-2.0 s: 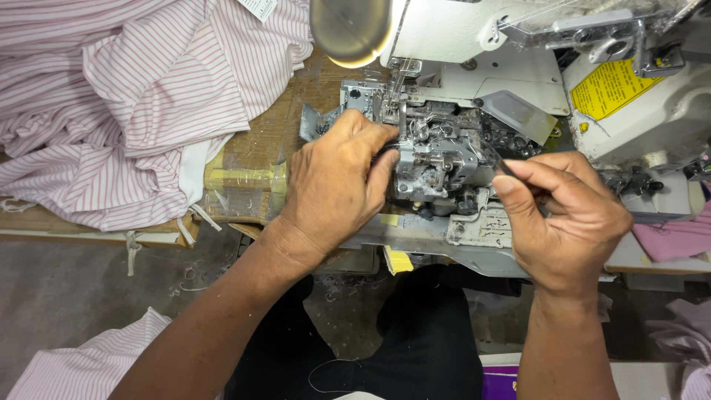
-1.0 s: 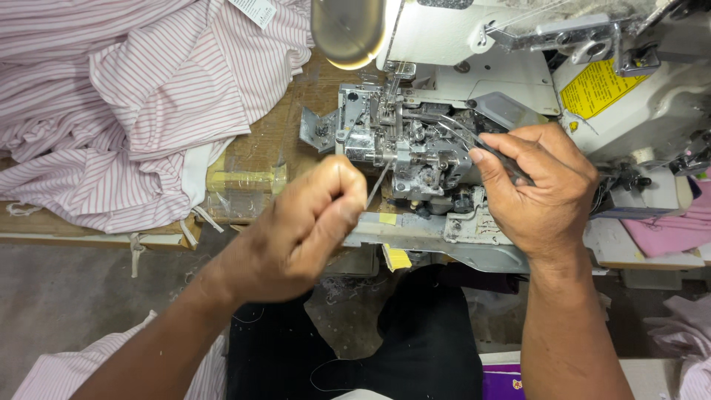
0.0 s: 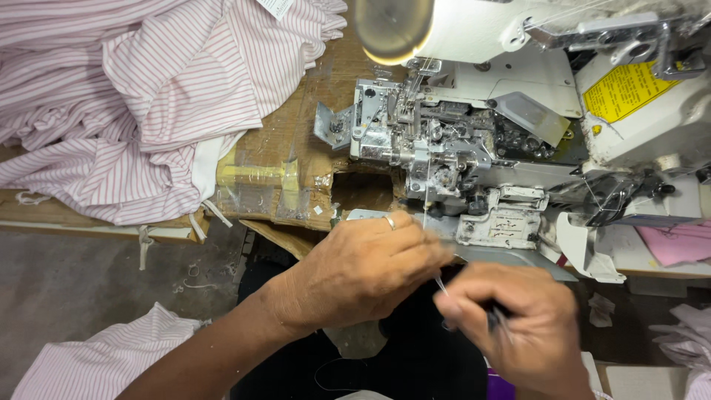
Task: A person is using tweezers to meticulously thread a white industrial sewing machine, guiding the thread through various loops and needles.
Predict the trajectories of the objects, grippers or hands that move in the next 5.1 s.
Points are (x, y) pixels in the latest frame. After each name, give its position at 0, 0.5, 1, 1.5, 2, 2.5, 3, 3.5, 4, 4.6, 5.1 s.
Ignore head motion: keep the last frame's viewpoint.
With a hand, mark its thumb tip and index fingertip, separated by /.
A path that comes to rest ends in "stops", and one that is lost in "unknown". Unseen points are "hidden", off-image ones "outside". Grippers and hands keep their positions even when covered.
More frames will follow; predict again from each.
metal tweezers: (498, 318) hidden hidden hidden hidden hidden (502, 167) hidden hidden (458, 260) (448, 284)
white sewing thread: (425, 213) (363, 178) (347, 195) (356, 190) (352, 195) (343, 191) (332, 200) (331, 199) (329, 193) (387, 226) (378, 205)
left hand: (430, 261)/(452, 244) (317, 235)/(326, 204) (292, 244)/(302, 230) (308, 243)/(321, 228) (312, 247)/(322, 235) (303, 248)/(311, 236) (296, 250)/(303, 241) (294, 246)/(304, 238) (294, 233)/(300, 225) (365, 296)/(369, 286) (398, 272)/(399, 258)

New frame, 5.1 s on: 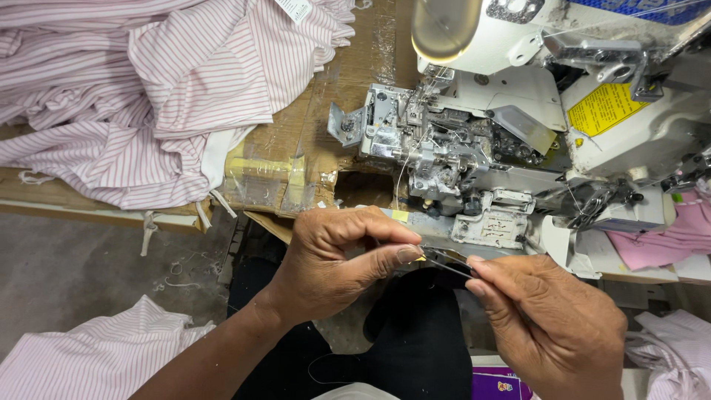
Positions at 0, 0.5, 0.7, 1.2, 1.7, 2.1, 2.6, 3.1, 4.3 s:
metal tweezers: (458, 268) (456, 270) (456, 271) (487, 229) (505, 161) (460, 138) (459, 139) (452, 129) hidden
white sewing thread: (398, 194) (397, 200) (399, 198) (399, 174) (398, 169) (397, 174) (396, 176) (403, 178) hidden
left hand: (415, 255)/(416, 242) (415, 264)/(418, 254) (422, 265)/(422, 261) (453, 222)/(451, 238) (402, 221)/(397, 184) (289, 218)/(285, 199) (342, 169)/(338, 150) (382, 120)/(382, 101) (375, 137)/(383, 127)
right hand: (472, 283)/(473, 264) (475, 286)/(474, 270) (474, 285)/(477, 279) (503, 251)/(493, 224) (530, 164)/(520, 163) (479, 140)/(474, 142) (477, 140)/(473, 136) (458, 126)/(454, 123) (440, 131)/(453, 134)

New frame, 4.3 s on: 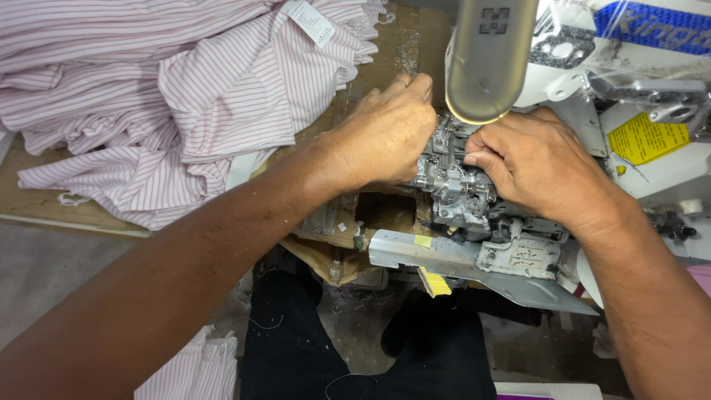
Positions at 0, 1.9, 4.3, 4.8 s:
metal tweezers: hidden hidden (581, 372) (458, 255)
white sewing thread: hidden (335, 170) hidden (414, 205)
left hand: (399, 159)/(408, 149) (125, 187)/(128, 174) (388, 183)/(377, 117) (402, 282)/(403, 283)
right hand: (469, 155)/(483, 158) (660, 378)/(675, 357) (508, 323)/(512, 309) (417, 249)/(392, 233)

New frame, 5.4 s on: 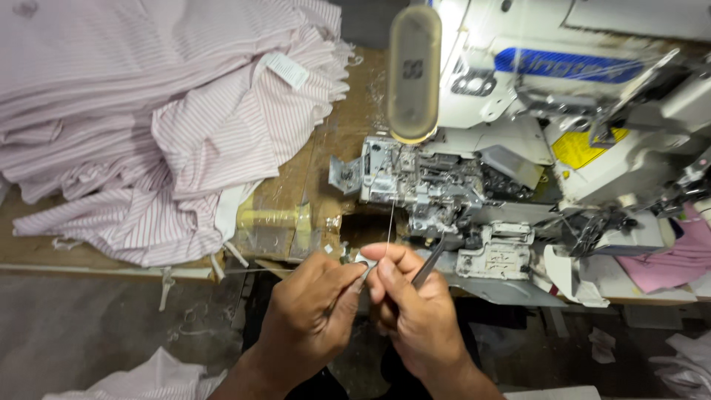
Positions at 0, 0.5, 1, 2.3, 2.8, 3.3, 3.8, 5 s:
metal tweezers: (428, 266) (404, 238) (473, 262) (448, 218) (425, 245) (401, 272) (414, 256) (437, 284)
white sewing thread: (389, 233) (351, 243) hidden (371, 237) (364, 203) (362, 202) (370, 200) (374, 210)
left hand: (361, 281)/(364, 272) (343, 267)/(324, 299) (212, 252)/(167, 224) (337, 238)/(341, 248) (339, 215)/(348, 232) (361, 217)/(358, 237) (354, 215)/(356, 240) (349, 217)/(361, 240)
right hand: (386, 260)/(365, 250) (362, 234)/(348, 241) (428, 245)/(412, 239) (383, 222)/(391, 213) (404, 287)/(382, 242) (410, 286)/(411, 266) (426, 292)/(430, 249) (417, 259)/(426, 283)

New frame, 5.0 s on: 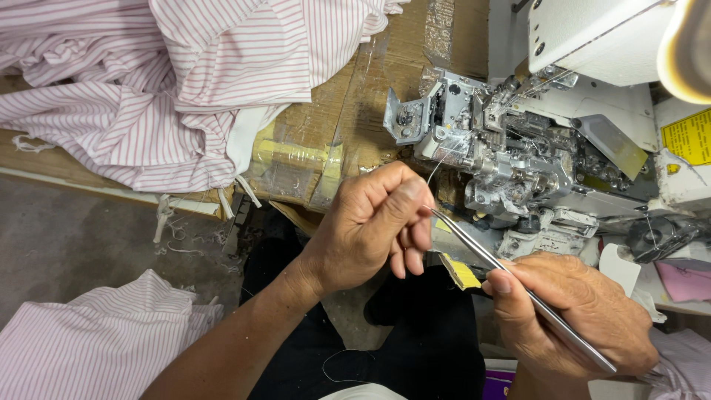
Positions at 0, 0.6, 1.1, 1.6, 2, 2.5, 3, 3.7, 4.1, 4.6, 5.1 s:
metal tweezers: (520, 289) (526, 283) (526, 245) (509, 231) (507, 212) (587, 223) (553, 183) (500, 204) (494, 201) stops
white sewing thread: (433, 176) (442, 176) (441, 174) (442, 155) (448, 149) (457, 148) (465, 147) (463, 150) (461, 148) (456, 152) (449, 159)
left hand: (422, 187)/(426, 215) (434, 209)/(444, 212) (426, 155)/(435, 148) (424, 170)/(430, 120) (410, 176)/(420, 155) (450, 183)/(465, 116) (433, 180)/(461, 145) (425, 187)/(446, 149) (421, 180)/(435, 146) (417, 176)/(428, 140) (411, 174)/(421, 136)
right hand: (502, 256)/(498, 282) (486, 246)/(487, 250) (494, 196)/(489, 231) (484, 170)/(480, 197) (486, 152)/(486, 184) (522, 159)/(512, 188) (508, 135)/(501, 168) (490, 143)/(491, 185) (485, 144)/(487, 185) (483, 141)/(485, 181) (485, 139)/(486, 178)

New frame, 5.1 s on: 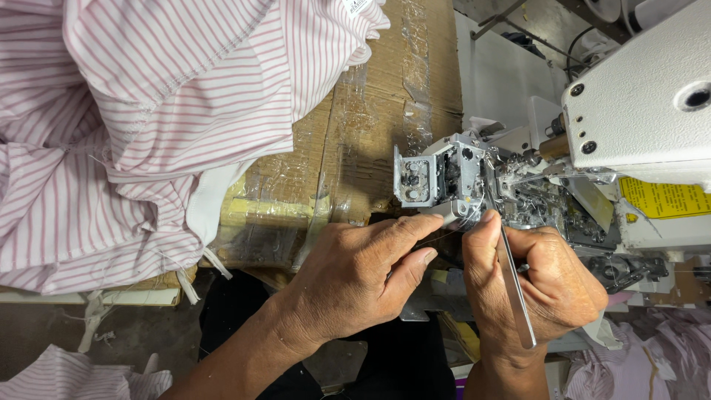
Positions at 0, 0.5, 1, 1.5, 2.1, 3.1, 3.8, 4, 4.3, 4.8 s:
metal tweezers: (513, 274) (508, 274) (506, 276) (508, 274) (528, 267) (505, 265) (515, 308) (543, 325) (575, 364) (551, 382)
white sewing thread: (458, 227) (451, 229) (445, 233) (444, 233) (459, 223) hidden hidden hidden (449, 231) (400, 108)
left hand: (428, 253)/(442, 215) (419, 252)/(427, 220) (412, 254)/(421, 223) (409, 255)/(417, 225) (435, 236)/(444, 203) (458, 201)/(456, 180) (462, 175)/(476, 168) (445, 169)/(455, 187) (458, 176)/(469, 179) (338, 19)/outside
right hand: (499, 211)/(499, 249) (493, 213)/(500, 250) (494, 217)/(497, 252) (492, 217)/(499, 253) (506, 212)/(509, 243) (492, 216)/(495, 244) (489, 263)/(487, 289) (517, 279)/(519, 295) (556, 322)/(554, 347) (543, 373)/(533, 388)

